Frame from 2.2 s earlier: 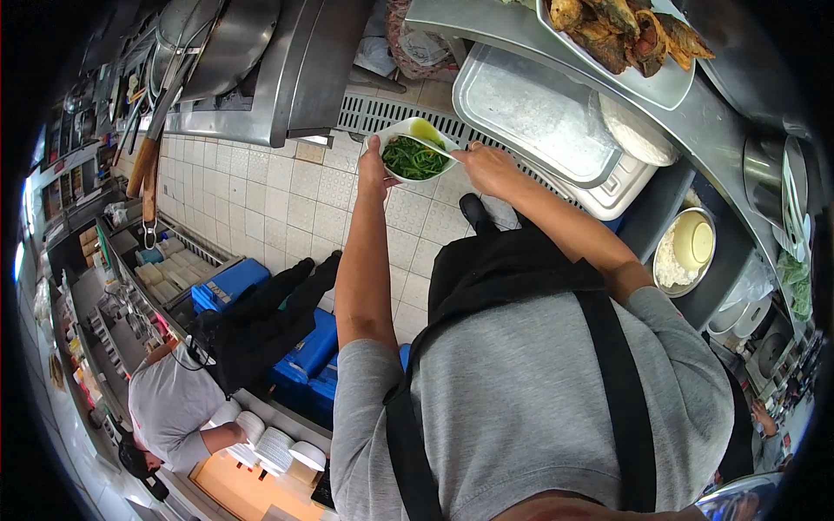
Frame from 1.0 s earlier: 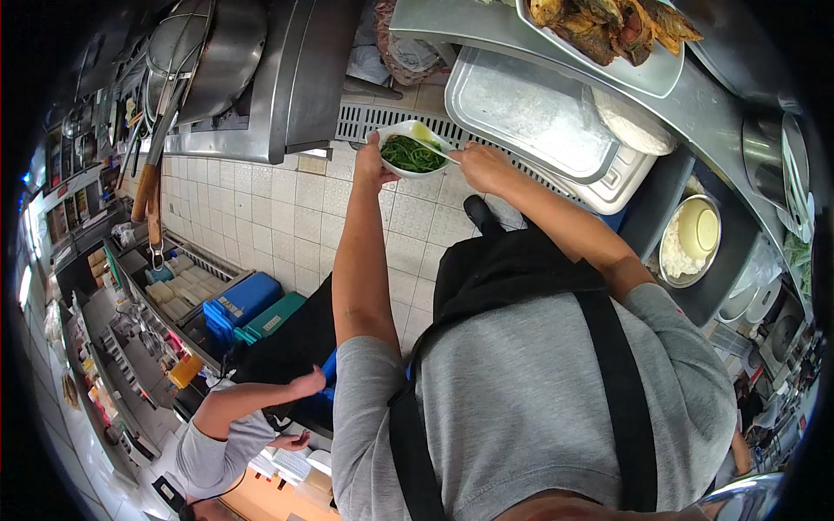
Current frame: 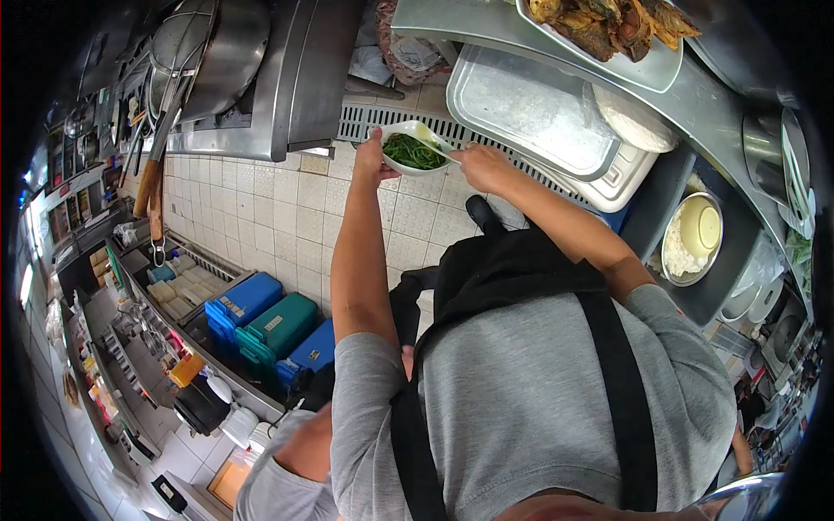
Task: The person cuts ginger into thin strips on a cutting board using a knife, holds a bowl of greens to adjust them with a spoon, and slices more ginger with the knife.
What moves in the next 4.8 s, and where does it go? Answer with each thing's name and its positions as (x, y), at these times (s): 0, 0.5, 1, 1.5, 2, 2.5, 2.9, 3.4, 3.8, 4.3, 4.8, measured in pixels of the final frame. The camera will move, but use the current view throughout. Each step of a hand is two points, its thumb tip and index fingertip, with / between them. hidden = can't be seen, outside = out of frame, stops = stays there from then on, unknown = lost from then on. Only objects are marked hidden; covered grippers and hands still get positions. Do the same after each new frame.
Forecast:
white square bowl of greens: (413, 147) (413, 150) (413, 155) (416, 252) (448, 348) (458, 415) (480, 451) (526, 477) (558, 485) (570, 484) (572, 500)
long white spoon: (434, 146) (434, 148) (430, 147) (420, 230) (426, 363) (450, 449) (475, 476) (499, 503) (543, 504) outside outside
left hand: (377, 127)/(390, 142) (377, 126)/(389, 143) (371, 142)/(387, 148) (369, 283)/(383, 256) (417, 383)/(416, 354) (452, 446)/(447, 423) (493, 472)/(482, 457) (552, 485)/(542, 475) (581, 493)/(570, 484) (591, 491)/(583, 483) (590, 507)/(584, 497)
right hand: (472, 165)/(450, 158) (469, 167)/(449, 160) (473, 170)/(456, 160) (494, 230)/(455, 227) (447, 329)/(430, 348) (440, 445)/(439, 449) (451, 474)/(457, 477) (483, 495)/(485, 499) (529, 504)/(531, 506) outside (465, 520)/(463, 519)

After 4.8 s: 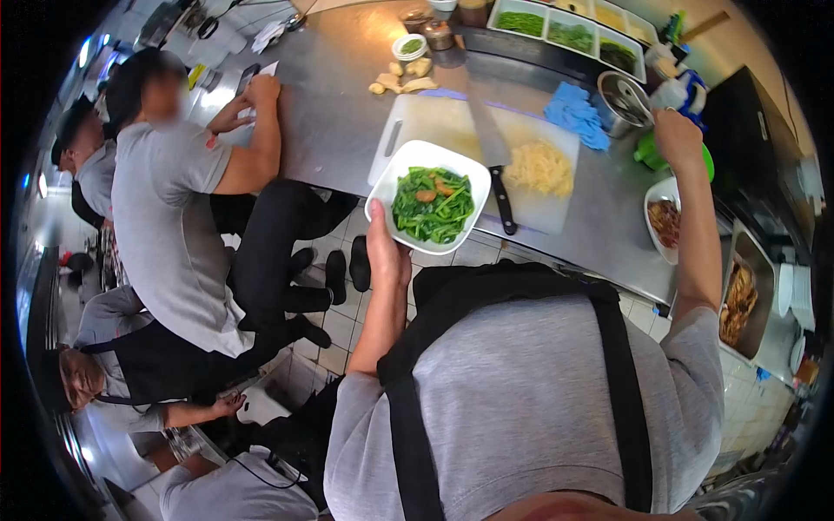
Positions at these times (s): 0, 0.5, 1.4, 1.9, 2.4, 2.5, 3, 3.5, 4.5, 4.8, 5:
white square bowl of greens: (429, 198) (397, 145) (508, 125) (526, 125) (524, 129) (524, 130) (521, 112) (524, 105) (514, 110) (519, 116) (517, 105)
long white spoon: (639, 107) (646, 127) stops
blue cloth: (576, 115) (576, 115) (546, 98) (552, 87) (524, 71) (522, 75) (577, 123) (582, 139) (565, 115) (534, 80) (552, 83)
left hand: (371, 202)/(394, 194) (348, 132)/(374, 136) (478, 82)/(495, 103) (499, 82)/(511, 102) (512, 70)/(525, 96) (510, 69)/(524, 95) (488, 73)/(504, 88) (485, 66)/(509, 85) (491, 72)/(508, 90) (496, 75)/(512, 90) (486, 72)/(504, 84)
right hand: (661, 122)/(659, 118) (543, 126)/(544, 115) (555, 95)/(557, 93) (549, 94)/(551, 83) (518, 80)/(519, 62) (516, 84)/(516, 68) (567, 97)/(573, 83) (559, 85)/(554, 93) (546, 77)/(549, 73) (529, 82)/(533, 73) (549, 83)/(559, 76)

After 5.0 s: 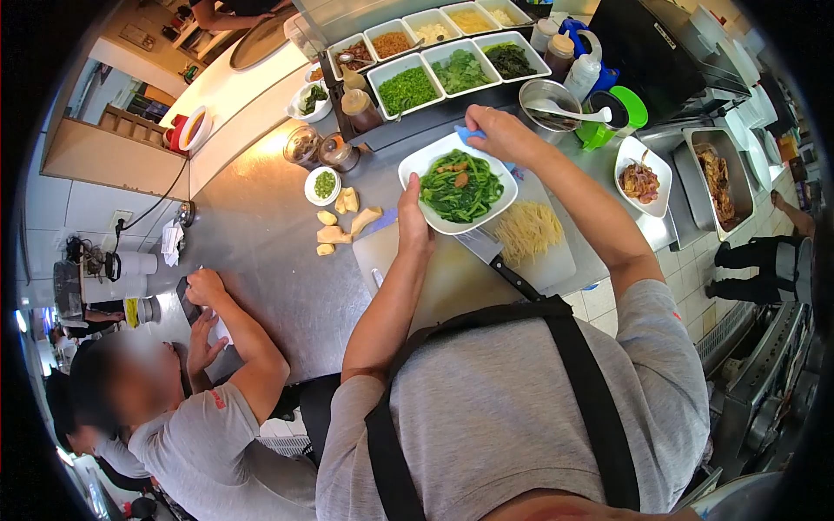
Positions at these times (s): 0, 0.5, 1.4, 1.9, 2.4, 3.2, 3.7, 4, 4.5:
white square bowl of greens: (459, 184) (439, 166) (404, 286) (409, 276) (410, 275) (410, 275) (410, 274) (368, 243) (243, 176)
blue cloth: (474, 138) (500, 158) (497, 127) (495, 124) (502, 122) (499, 121) stops
left hand: (412, 173)/(431, 169) (398, 178)/(410, 165) (360, 277)/(375, 270) (364, 268)/(364, 259) (362, 271)/(362, 259) (361, 270)/(362, 259) (367, 269)/(371, 260) (324, 253)/(332, 255) (230, 206)/(231, 202)
right hand: (471, 141)/(476, 127) (487, 143)/(495, 132) (494, 144)/(489, 132) (490, 143)/(488, 130) stops

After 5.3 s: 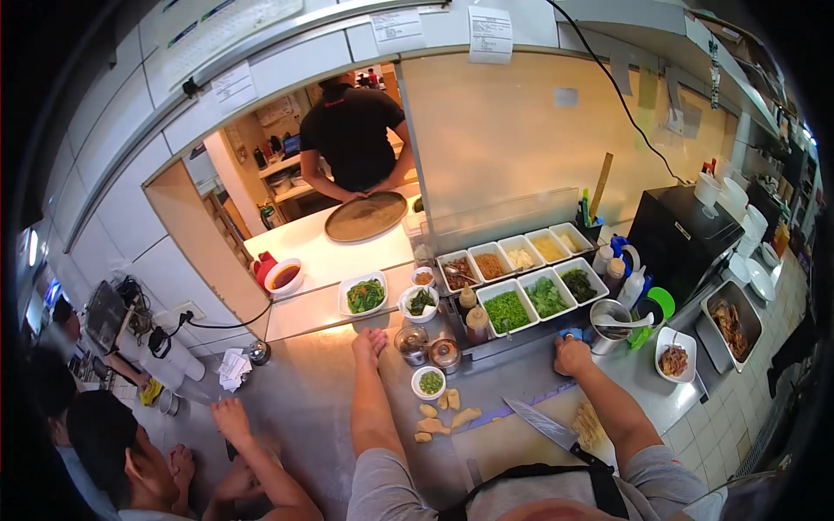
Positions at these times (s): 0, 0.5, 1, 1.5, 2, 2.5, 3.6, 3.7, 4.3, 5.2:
left hand: (364, 327)/(369, 325) (366, 379)/(373, 377) (372, 391)/(379, 395) (369, 388)/(373, 397) (374, 393)/(376, 402) (373, 389)/(373, 390) (371, 394)/(356, 381) (370, 394)/(357, 381) (371, 391)/(367, 383) (370, 392)/(369, 384)

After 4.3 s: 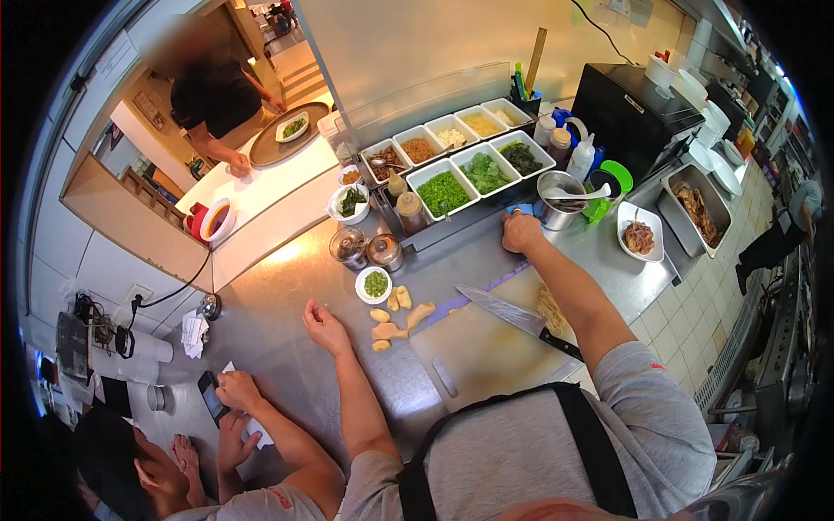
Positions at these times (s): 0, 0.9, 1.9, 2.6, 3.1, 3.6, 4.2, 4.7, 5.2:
blue cloth: (519, 210) (520, 211) (519, 210) (519, 210) (518, 211) (518, 211) (523, 229) stops
black-handled chef's knife: (521, 322) (521, 322) (521, 322) (521, 322) (521, 322) (521, 322) (521, 322) (516, 323) (514, 339)
left hand: (318, 309)/(313, 302) (318, 310)/(315, 302) (318, 309)/(316, 302) (317, 308)/(316, 303) (317, 308)/(315, 302) (323, 312)/(321, 305) (359, 368)/(354, 361) (405, 304)/(396, 295) (380, 234)/(371, 253)
right hand: (510, 229)/(510, 222) (510, 230)/(510, 221) (509, 229)/(510, 220) (511, 226)/(510, 219) (510, 229)/(510, 220) (512, 233)/(510, 221) (570, 344)/(567, 330) (560, 362)/(550, 337) (545, 386)/(537, 361)

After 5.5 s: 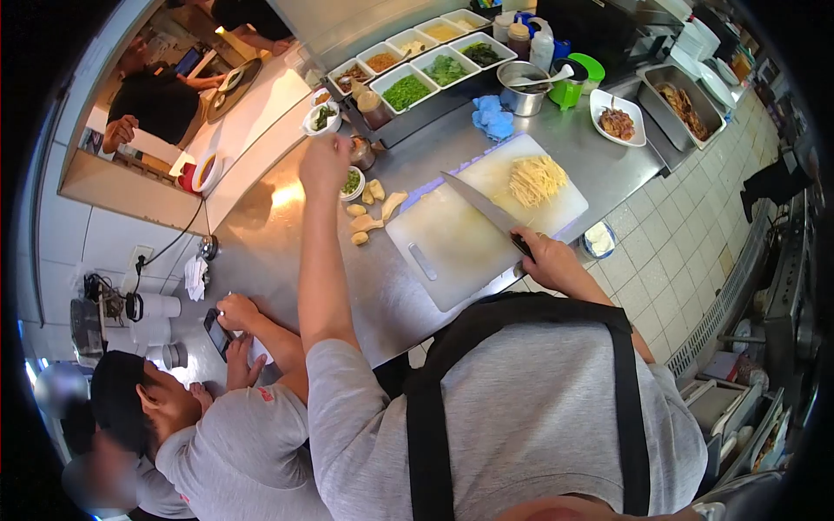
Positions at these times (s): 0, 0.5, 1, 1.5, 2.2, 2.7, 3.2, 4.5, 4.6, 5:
black-handled chef's knife: (490, 211) (515, 224) (534, 201) (519, 218) (516, 219) (506, 214) (511, 214) (519, 219) (516, 216) (509, 211)
peeled ginger chunk: (377, 189) (380, 189) (473, 204) (497, 209) (509, 212) stops
left hand: (348, 139)/(339, 143) (380, 199)/(376, 183) (472, 216)/(463, 197) (499, 220)/(491, 202) (509, 222)/(504, 206) stops
right hand: (526, 259)/(518, 231) (547, 264)/(547, 247) (566, 242)/(567, 226) (556, 256)/(563, 248) (563, 255)/(568, 247) (551, 246)/(555, 241) (560, 252)/(565, 245) (564, 256)/(570, 249) (560, 253)/(565, 248) (552, 246)/(558, 241)

